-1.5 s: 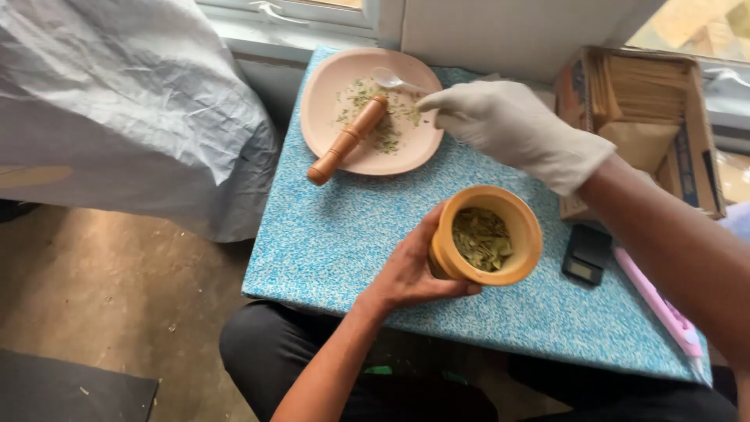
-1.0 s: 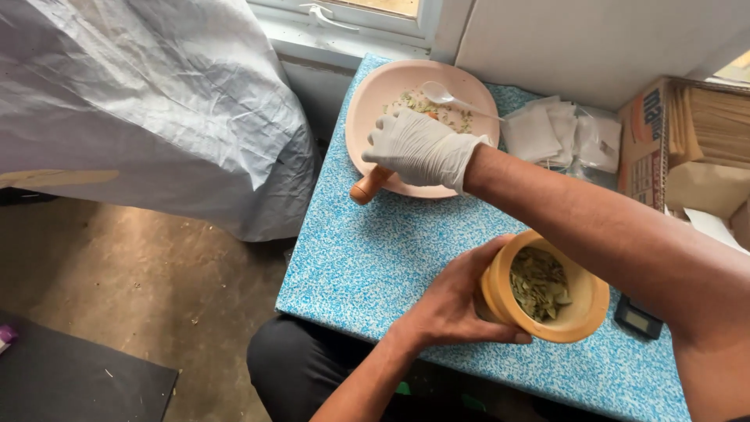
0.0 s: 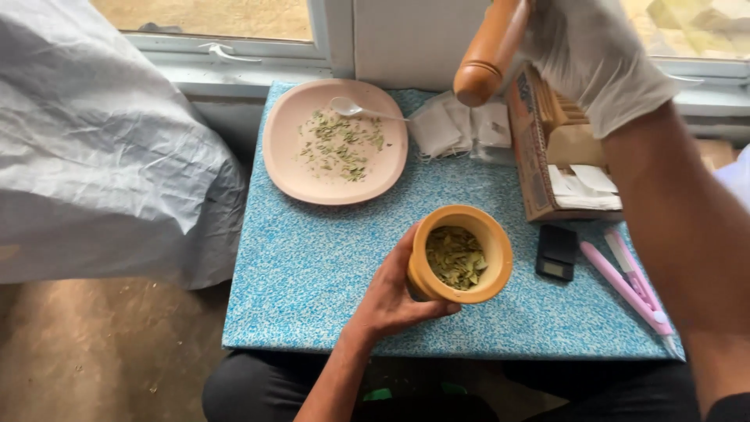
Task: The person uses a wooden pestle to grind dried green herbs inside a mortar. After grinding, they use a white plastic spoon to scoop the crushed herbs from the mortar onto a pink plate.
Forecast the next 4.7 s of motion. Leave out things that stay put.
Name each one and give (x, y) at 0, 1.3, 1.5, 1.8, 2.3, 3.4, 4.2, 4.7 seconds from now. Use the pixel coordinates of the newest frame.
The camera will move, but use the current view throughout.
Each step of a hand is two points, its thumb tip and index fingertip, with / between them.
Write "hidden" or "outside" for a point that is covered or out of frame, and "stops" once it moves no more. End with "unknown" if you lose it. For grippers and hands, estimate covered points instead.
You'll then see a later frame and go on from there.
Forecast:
wooden pestle: (498, 35) (528, 220) (516, 221) (451, 242) (536, 244) (479, 243) (461, 248) (504, 246)
left hand: (455, 308)/(432, 219) (470, 312)/(446, 220) (479, 315)/(449, 214) (470, 315)/(449, 240) (479, 312)/(448, 211) (476, 313)/(442, 210) (470, 312)/(440, 222) (481, 311)/(445, 214)
right hand: outside (477, 208)/(500, 194) (469, 183)/(490, 203) (408, 243)/(418, 242) (497, 231)/(521, 242) (436, 249)/(447, 249) (422, 245)/(431, 249) (446, 241)/(469, 249)

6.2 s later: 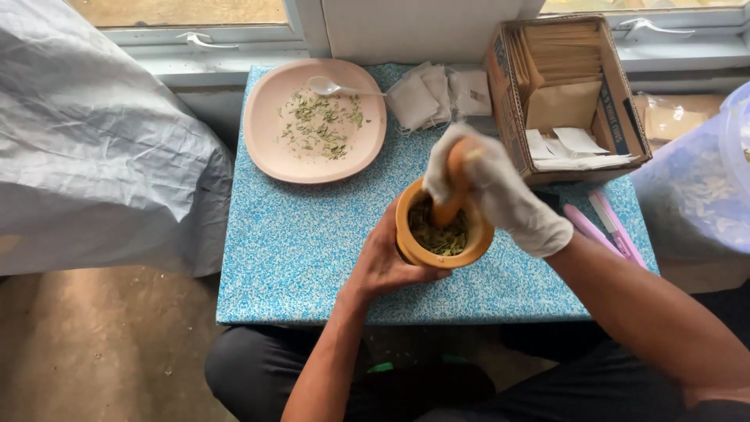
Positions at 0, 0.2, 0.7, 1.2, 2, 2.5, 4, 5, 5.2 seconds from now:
wooden pestle: (454, 185) (453, 207) (454, 212) (461, 207) (461, 206) (455, 207) (486, 189) (446, 196) (459, 187)
right hand: (448, 165)/(447, 198) (438, 219)/(432, 220) (451, 203)/(447, 206) (433, 186)/(443, 200) (454, 187)/(453, 205) (440, 187)/(443, 215) (490, 149)/(489, 191) (428, 180)/(436, 196) (456, 153)/(458, 183)

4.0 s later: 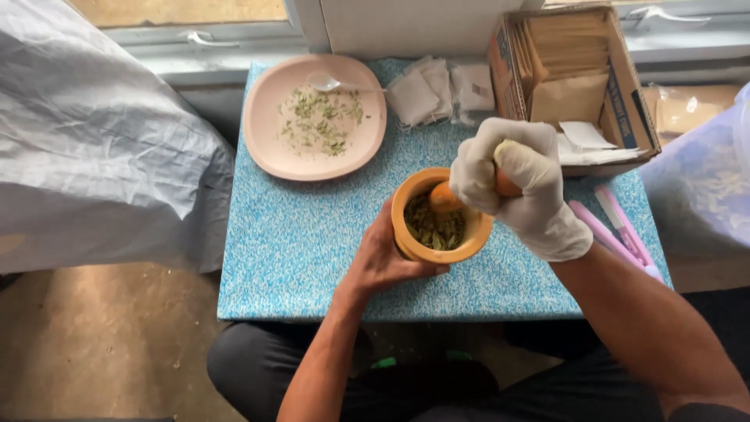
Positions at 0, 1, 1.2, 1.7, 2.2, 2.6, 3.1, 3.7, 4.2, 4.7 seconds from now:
wooden pestle: (480, 186) (442, 193) (454, 185) (469, 193) (450, 203) (445, 218) (487, 195) (469, 196) (478, 198) (467, 199)
right hand: (483, 145)/(485, 188) (423, 178)/(432, 193) (450, 150)/(453, 180) (446, 161)/(450, 185) (438, 177)/(441, 206) (412, 213)/(422, 235) (496, 145)/(486, 174) (485, 164)/(470, 200) (474, 172)/(473, 192) (454, 184)/(459, 213)

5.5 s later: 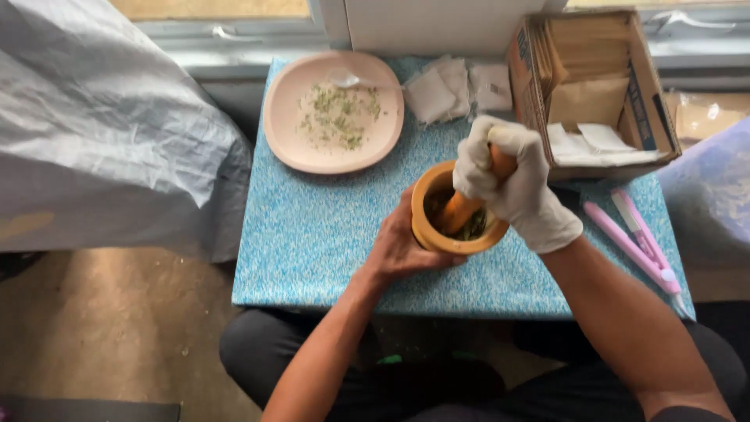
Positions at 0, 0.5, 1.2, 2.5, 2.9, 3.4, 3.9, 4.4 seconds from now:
wooden pestle: (479, 184) (474, 185) (486, 189) (475, 184) (486, 181) (466, 182) (474, 186) (457, 175)
right hand: (496, 138)/(485, 162) (479, 132)/(472, 156) (487, 163)/(479, 190) (469, 161)/(467, 194) (491, 141)/(485, 167) (438, 174)/(452, 197) (487, 158)/(488, 190) (432, 162)/(439, 185)

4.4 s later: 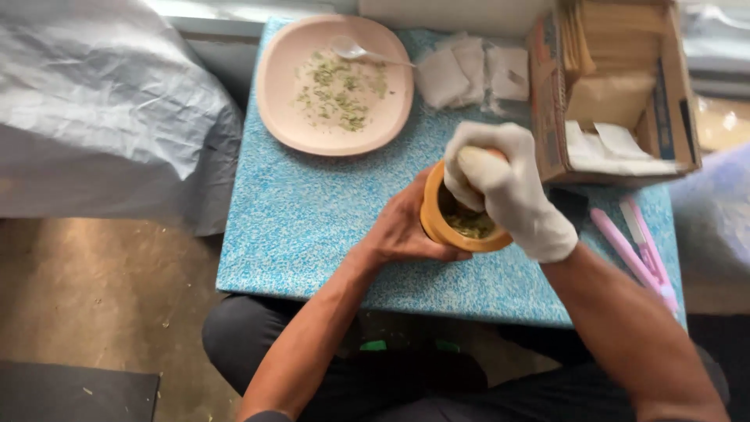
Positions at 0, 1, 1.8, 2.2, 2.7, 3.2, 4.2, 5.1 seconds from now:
wooden pestle: (478, 178) (508, 189) (501, 189) (493, 195) (501, 194) (506, 191) (499, 199) (537, 196)
right hand: (452, 161)/(456, 187) (530, 152)/(525, 178) (518, 160)/(509, 195) (515, 160)/(507, 186) (506, 161)/(500, 184) (529, 160)/(509, 197) (482, 191)/(485, 214) (577, 153)/(555, 184)

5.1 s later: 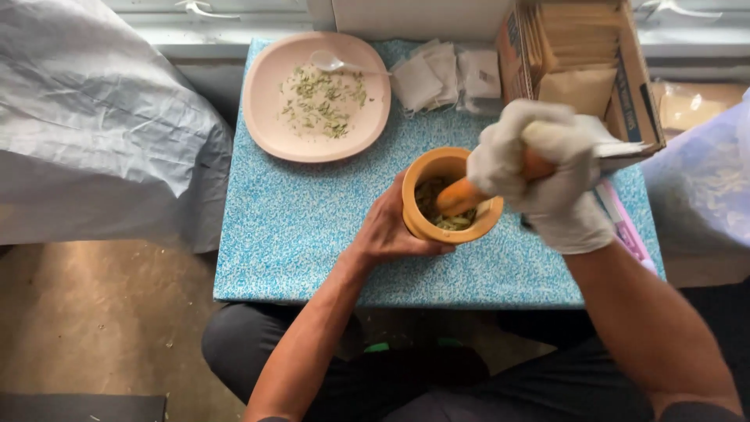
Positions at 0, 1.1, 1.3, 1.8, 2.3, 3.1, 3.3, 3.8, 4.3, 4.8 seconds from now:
wooden pestle: (497, 179) (472, 184) (492, 173) (471, 183) (479, 177) (479, 178) (491, 165) (455, 182) (482, 186) (481, 177)
right hand: (525, 136)/(513, 168) (469, 159)/(466, 184) (522, 132)/(511, 169) (475, 149)/(470, 182) (493, 140)/(492, 177) (473, 137)/(474, 170) (524, 127)/(493, 157) (468, 152)/(450, 195) (525, 129)/(488, 183) (483, 144)/(473, 186)

